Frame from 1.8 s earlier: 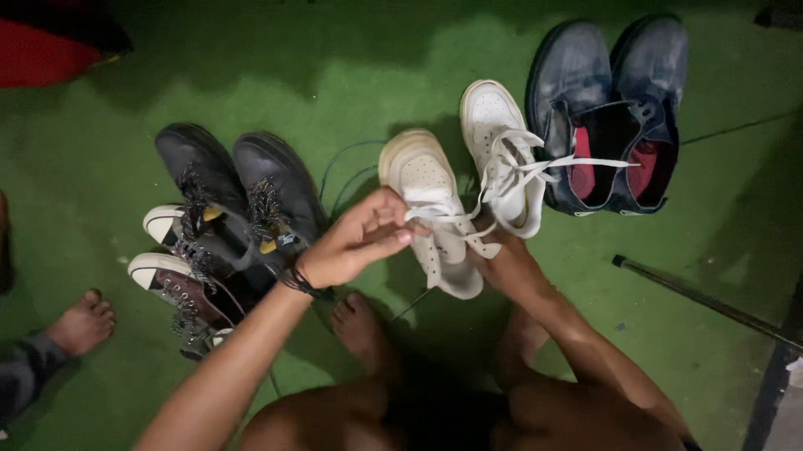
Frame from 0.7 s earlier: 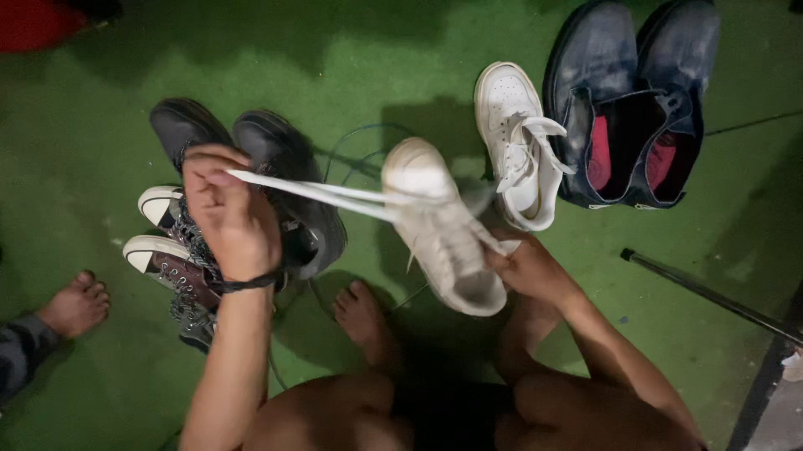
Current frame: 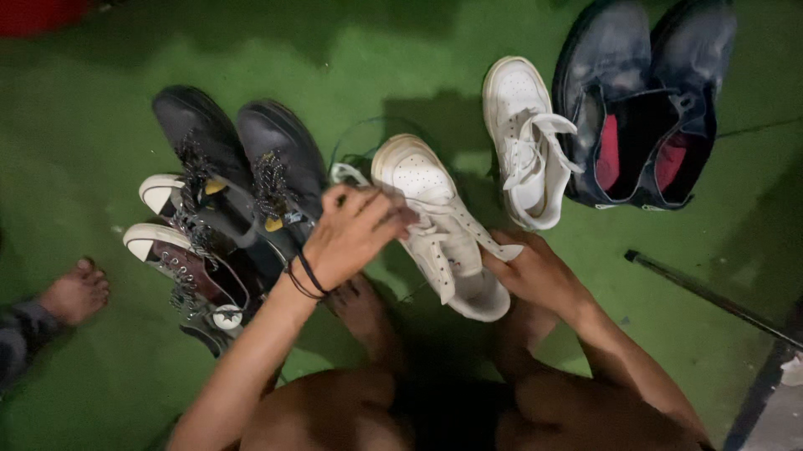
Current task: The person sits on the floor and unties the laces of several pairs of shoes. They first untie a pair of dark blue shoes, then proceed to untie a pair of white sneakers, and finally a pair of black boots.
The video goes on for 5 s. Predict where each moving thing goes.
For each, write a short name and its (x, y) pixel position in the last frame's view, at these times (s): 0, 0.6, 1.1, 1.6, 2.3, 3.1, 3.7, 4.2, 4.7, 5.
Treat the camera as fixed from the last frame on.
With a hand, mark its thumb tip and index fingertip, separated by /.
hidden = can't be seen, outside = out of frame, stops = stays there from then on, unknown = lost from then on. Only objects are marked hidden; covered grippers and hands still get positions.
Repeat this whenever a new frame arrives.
white sneaker: (439, 228) (453, 222) (465, 215) (471, 216) (466, 213) (436, 192) (435, 197) (435, 196) (434, 199) (427, 204)
white shoelace: (391, 204) (367, 204) (384, 188) (380, 184) (314, 191) (319, 186) (324, 187) (322, 189) (318, 186) (328, 184)
left hand: (415, 242)/(401, 230) (295, 219)/(298, 214) (351, 227)/(352, 210) (341, 198)/(337, 191) (442, 187)/(450, 192) (417, 175)/(417, 169) (436, 184)/(438, 176) (427, 182)/(421, 171) (434, 173)/(436, 174) (413, 203)/(416, 210)
right hand: (485, 262)/(485, 254) (500, 257)/(493, 244) (506, 247)/(499, 238) (517, 250)/(517, 234) (494, 254)/(498, 232) (469, 239)/(472, 223) (461, 233)/(466, 214) (461, 237)/(466, 220) (468, 239)/(462, 200) (469, 260)/(461, 208)

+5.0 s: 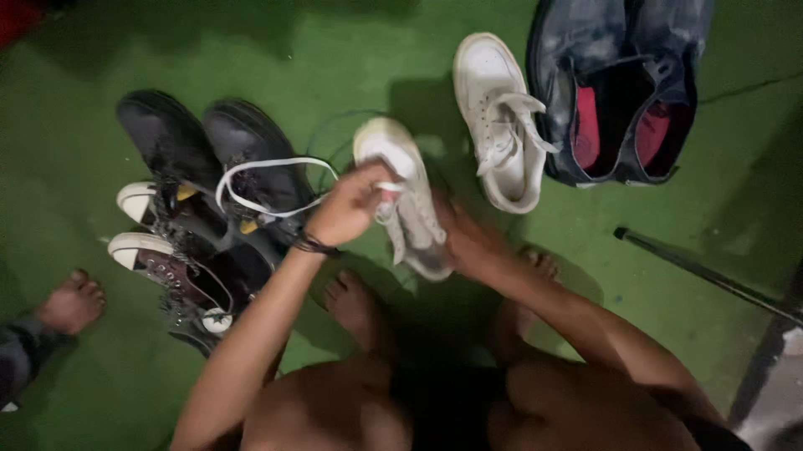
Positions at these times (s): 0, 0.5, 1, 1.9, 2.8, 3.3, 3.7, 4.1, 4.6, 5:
white sneaker: (404, 198) (405, 204) (408, 173) (398, 183) (397, 185) (406, 191) (399, 190) (394, 194) (413, 202) (422, 197)
white shoelace: (295, 187) (320, 197) (409, 195) (418, 149) (544, 224) (572, 229) (591, 204) (493, 187) (266, 157) (52, 265)
left hand: (385, 199)/(388, 206) (406, 225)/(371, 194) (367, 175)/(360, 171) (380, 210)/(372, 203) (361, 204)/(358, 203) (370, 206)/(364, 199) (373, 208)/(362, 189) (394, 173)/(384, 185) (376, 226)/(370, 214) (358, 277)/(347, 280)
right hand: (450, 252)/(439, 200) (419, 189)/(419, 190) (485, 252)/(478, 264) (430, 184)/(429, 166) (668, 274)/(661, 284) (711, 328)/(666, 313) (793, 257)/outside (561, 223)/(583, 206) (438, 238)/(449, 221) (462, 250)/(469, 232)

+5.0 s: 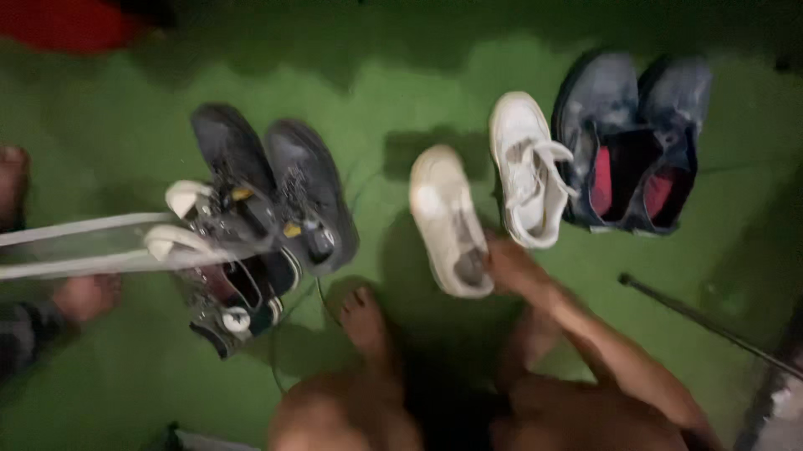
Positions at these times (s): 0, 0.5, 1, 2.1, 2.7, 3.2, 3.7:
white sneaker: (449, 222) (461, 188) (473, 183) (473, 183) (473, 183) (455, 170) (459, 173)
white shoelace: (94, 247) (9, 184) (421, 121) (488, 192) (614, 192) (491, 222) hidden
left hand: (373, 295)/(359, 298) (170, 272)/(200, 218) outside (554, 207)/(549, 210) (570, 187)/(574, 185) (480, 191)/(481, 182) (466, 177)/(470, 155)
right hand: (480, 275)/(487, 260) (469, 232)/(492, 212) (481, 229)/(469, 223) (594, 217)/(617, 156) (673, 208)/(621, 199) (496, 210)/(493, 209) (449, 195)/(458, 172)

